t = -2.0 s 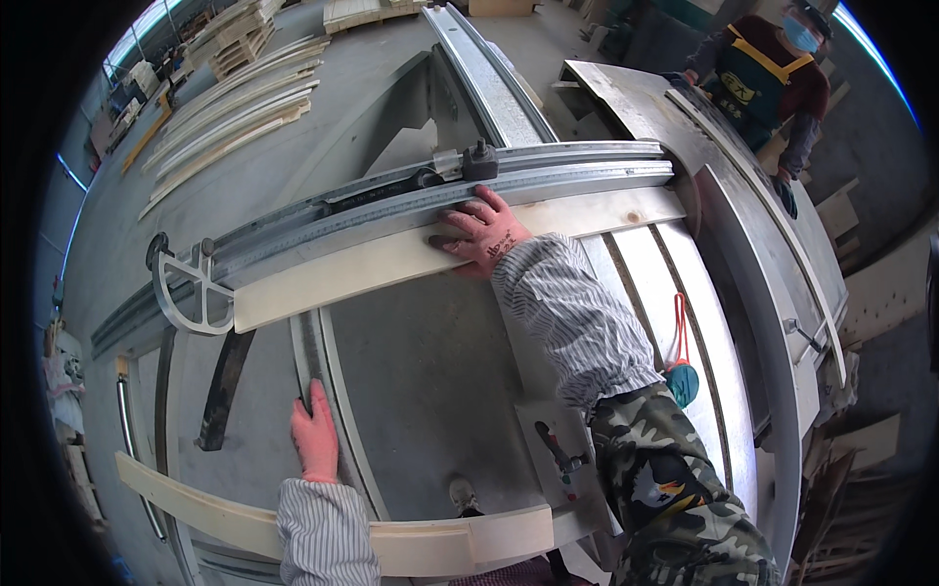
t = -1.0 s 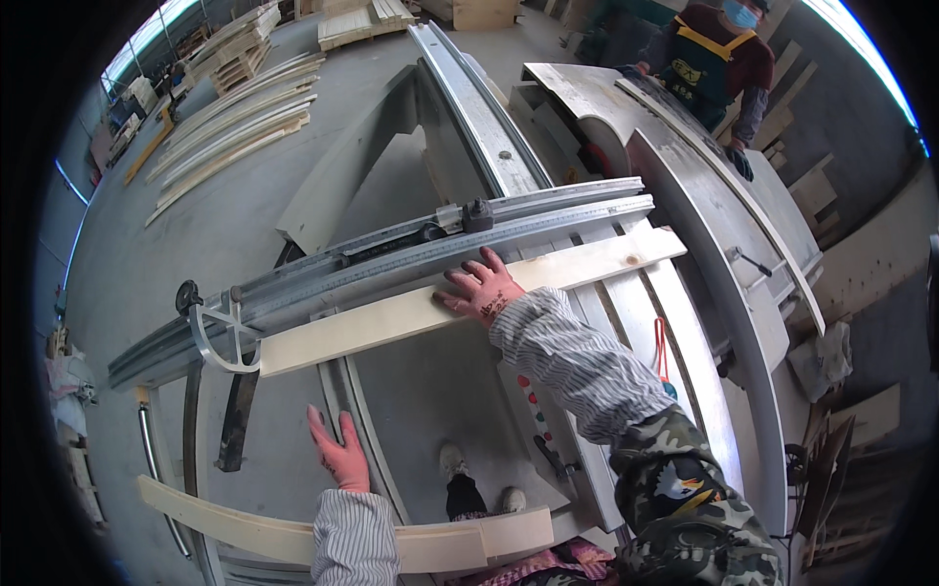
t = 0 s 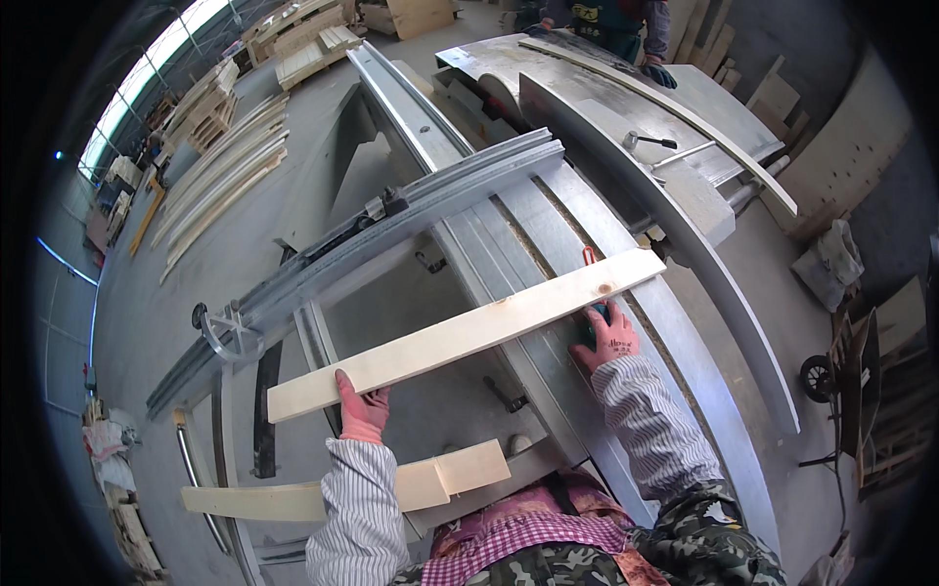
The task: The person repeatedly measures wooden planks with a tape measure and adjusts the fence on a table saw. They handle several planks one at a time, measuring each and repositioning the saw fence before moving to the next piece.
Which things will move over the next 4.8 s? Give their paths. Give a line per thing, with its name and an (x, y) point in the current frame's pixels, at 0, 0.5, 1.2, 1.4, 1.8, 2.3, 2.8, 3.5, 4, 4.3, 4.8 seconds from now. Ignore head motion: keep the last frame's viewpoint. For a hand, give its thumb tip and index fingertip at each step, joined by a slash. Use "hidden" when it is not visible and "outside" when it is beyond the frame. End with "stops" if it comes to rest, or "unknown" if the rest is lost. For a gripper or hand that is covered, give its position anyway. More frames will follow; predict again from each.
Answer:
short wooden plank with knot: (469, 331) (471, 411) (443, 406) (443, 406) (443, 406) (443, 406) (441, 410) (503, 386) (488, 388) stops
teal tape measure: (599, 314) (677, 389) (403, 447) (376, 458) (374, 480) (407, 450) (418, 447) (712, 432) (711, 402) stops
left hand: (332, 369)/(357, 361) (353, 389)/(379, 387) (412, 443)/(401, 421) (395, 451)/(386, 438) (394, 463)/(387, 466) (292, 387)/(297, 398) (387, 452)/(367, 402) (354, 405)/(360, 359) (317, 401)/(322, 350) stops
right hand: (578, 348)/(593, 312) (703, 363)/(670, 363) (425, 459)/(432, 404) (396, 465)/(395, 413) (402, 500)/(392, 444) (424, 467)/(424, 420) (433, 463)/(436, 425) (697, 450)/(696, 419) (704, 418)/(701, 394) stops

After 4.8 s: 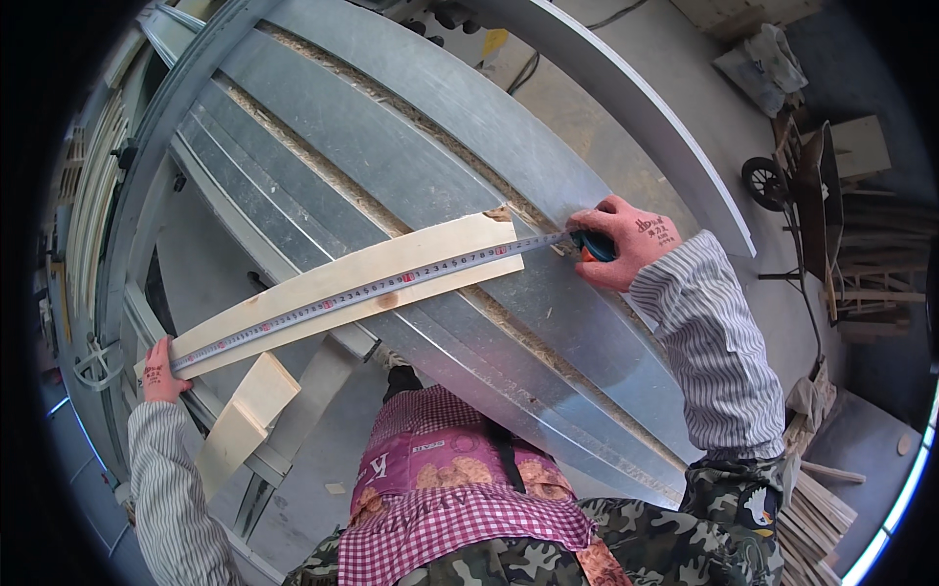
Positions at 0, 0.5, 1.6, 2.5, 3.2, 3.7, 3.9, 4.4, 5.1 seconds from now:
short wooden plank with knot: (337, 293) (326, 296) (264, 321) (246, 388) outside outside outside outside hidden
teal tape measure: (596, 243) (595, 245) hidden hidden hidden (620, 436) stops
pale wooden plank: (223, 448) (223, 448) (223, 448) (223, 448) (223, 448) (223, 448) (223, 448) (230, 458) (291, 312)
left hand: (184, 390)/(167, 338) (197, 376)/(176, 336) (296, 418)/(263, 395) (230, 352)/(248, 336) (333, 346)/(350, 299) (278, 429)/(272, 414) (270, 475)/(258, 466) (255, 494)/(241, 489) (228, 481)/(210, 473)
right hand: (589, 268)/(577, 227) (591, 274)/(578, 232) (564, 334)/(605, 276) (506, 376)/(507, 298) (602, 345)/(643, 302) (588, 89)/(635, 75) (592, 45)/(632, 19) (315, 423)/(254, 380) (341, 252)/(304, 194)

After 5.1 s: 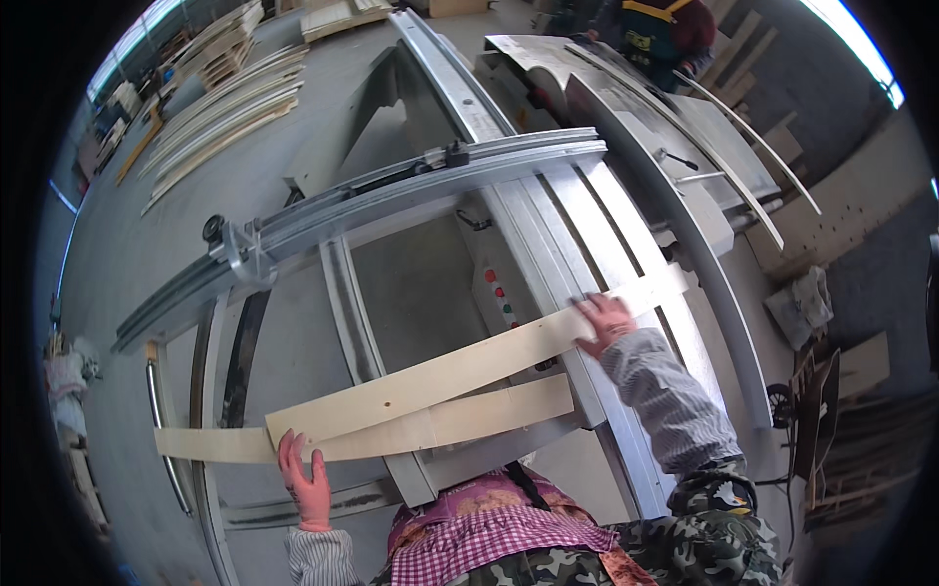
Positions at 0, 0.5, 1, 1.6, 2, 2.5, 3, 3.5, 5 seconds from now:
pale wooden plank: (477, 363) (485, 332) (481, 271) (441, 275) (446, 273) (272, 383) (242, 447) (330, 442) (770, 283)
long pale wooden plank: (440, 423) (440, 423) (440, 423) (440, 423) (440, 423) (440, 423) (440, 423) (548, 443) (799, 430)
left hand: (314, 456)/(300, 437) (303, 417)/(268, 389) (279, 351)/(281, 347) (291, 339)/(294, 337) (295, 335)/(280, 334) (301, 487)/(278, 494) (302, 476)/(306, 472) (277, 444)/(308, 425) (730, 242)/(727, 245)
right hand: (577, 347)/(573, 298) (522, 348)/(516, 298) (510, 283)/(508, 248) (533, 278)/(527, 239) (536, 281)/(531, 225) (410, 390)/(408, 333) (419, 471)/(382, 407) (419, 465)/(384, 425) (765, 462)/(761, 452)

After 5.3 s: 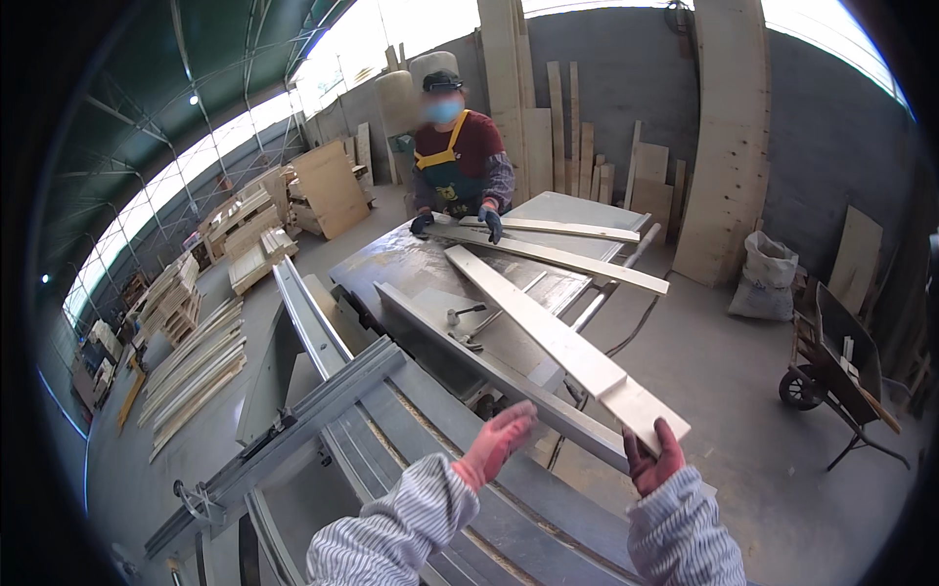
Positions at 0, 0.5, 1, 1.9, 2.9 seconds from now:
pale wooden plank: (536, 321) (517, 296) (500, 257) stops
long pale wooden plank: (640, 409) (610, 370) (597, 302) stops
left hand: (523, 418)/(528, 406) (391, 582)/(399, 571) outside (243, 566)/(241, 562) (231, 536)/(213, 517)
right hand: (661, 417)/(647, 419) (646, 370)/(635, 375) (642, 529)/(653, 510) outside/(650, 584) outside

